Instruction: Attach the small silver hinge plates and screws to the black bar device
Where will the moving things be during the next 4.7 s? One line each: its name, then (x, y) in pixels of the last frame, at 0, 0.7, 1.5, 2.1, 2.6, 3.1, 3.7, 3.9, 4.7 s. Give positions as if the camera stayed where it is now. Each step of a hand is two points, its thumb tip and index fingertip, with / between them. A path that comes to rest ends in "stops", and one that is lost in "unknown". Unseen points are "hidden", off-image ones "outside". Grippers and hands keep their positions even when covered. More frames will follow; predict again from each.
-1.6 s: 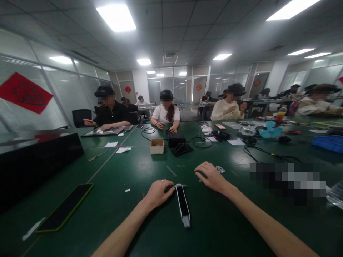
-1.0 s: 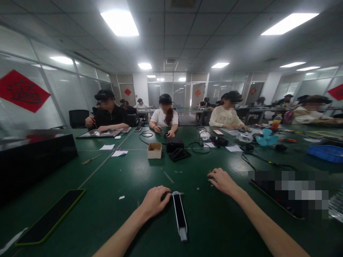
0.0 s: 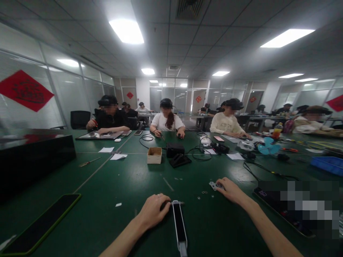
silver hinge plate: (214, 186) (212, 186) (181, 189) (184, 205) (185, 206) stops
silver hinge plate: hidden hidden (164, 196) (163, 209) (165, 209) (166, 209) (168, 210) (167, 209) (165, 207)
left hand: (170, 203)/(172, 203) (169, 204)/(172, 203) (168, 195)/(168, 192) (167, 204)/(168, 205) (169, 205)/(170, 206) (170, 205)/(171, 205) (171, 204)/(172, 205) (170, 205)/(172, 205) (168, 202)/(170, 202)
right hand: (217, 188)/(216, 185) (216, 184)/(216, 187) (183, 197)/(179, 195) (184, 201)/(182, 204) (185, 201)/(180, 202) (185, 203)/(181, 201) (184, 204)/(182, 204) stops

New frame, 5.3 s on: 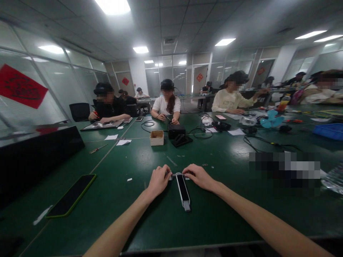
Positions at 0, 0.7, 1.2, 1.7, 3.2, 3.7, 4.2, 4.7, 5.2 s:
left hand: (170, 173)/(170, 173) (171, 177)/(172, 176) (171, 176)/(172, 176) (172, 177)/(173, 177) (171, 177)/(173, 177) (171, 177)/(173, 177) (171, 175)/(172, 176) (173, 175)/(174, 174) (180, 180)/(178, 179)
right hand: (186, 174)/(183, 175) (204, 165)/(201, 164) (199, 162)/(198, 164) (189, 173)/(186, 174) (187, 175)/(185, 175) (186, 175)/(184, 175) (206, 165)/(204, 165) (196, 164)/(195, 165) (180, 177)/(179, 177)

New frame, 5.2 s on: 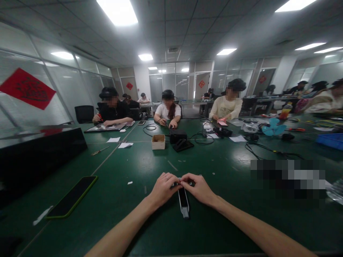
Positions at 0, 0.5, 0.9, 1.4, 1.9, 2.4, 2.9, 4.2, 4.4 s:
left hand: (181, 185)/(179, 184) (172, 179)/(172, 176) (173, 182)/(173, 181) stops
right hand: (181, 182)/(180, 182) (188, 177)/(186, 178) (188, 181)/(187, 180) (187, 181)/(186, 181) (190, 179)/(188, 177) (215, 173)/(214, 174) (190, 180)/(188, 179) (188, 178)/(187, 180) (190, 176)/(187, 178)

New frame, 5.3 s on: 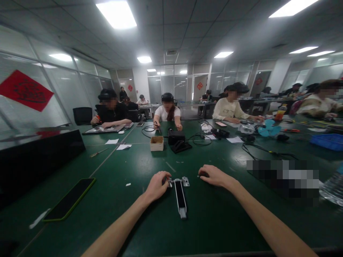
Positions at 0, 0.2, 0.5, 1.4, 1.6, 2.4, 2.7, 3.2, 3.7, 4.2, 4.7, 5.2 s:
left hand: (167, 181)/(171, 178) (167, 180)/(171, 177) (175, 182)/(176, 180) (170, 179)/(170, 179) (170, 182)/(171, 181) stops
right hand: (201, 177)/(199, 175) (199, 177)/(198, 177) (188, 179)/(186, 178) (185, 180)/(184, 179) stops

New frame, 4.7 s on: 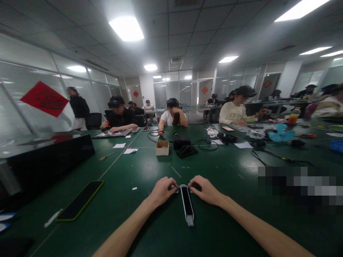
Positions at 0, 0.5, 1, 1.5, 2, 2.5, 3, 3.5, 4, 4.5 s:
left hand: (176, 189)/(176, 187) (177, 188)/(177, 187) (176, 187)/(176, 185) (177, 189)/(176, 188) (176, 189)/(177, 188) (176, 189)/(176, 188) (177, 189)/(177, 188) (174, 186)/(176, 187) (114, 186)/(110, 178) (94, 197)/(77, 193)

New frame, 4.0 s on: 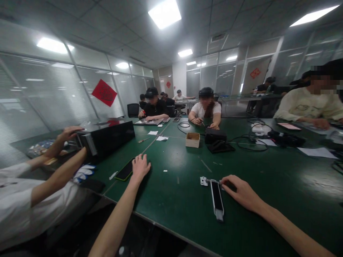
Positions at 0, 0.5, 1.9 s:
left hand: (150, 163)/(146, 156) (136, 168)/(126, 162) (168, 166)/(167, 163)

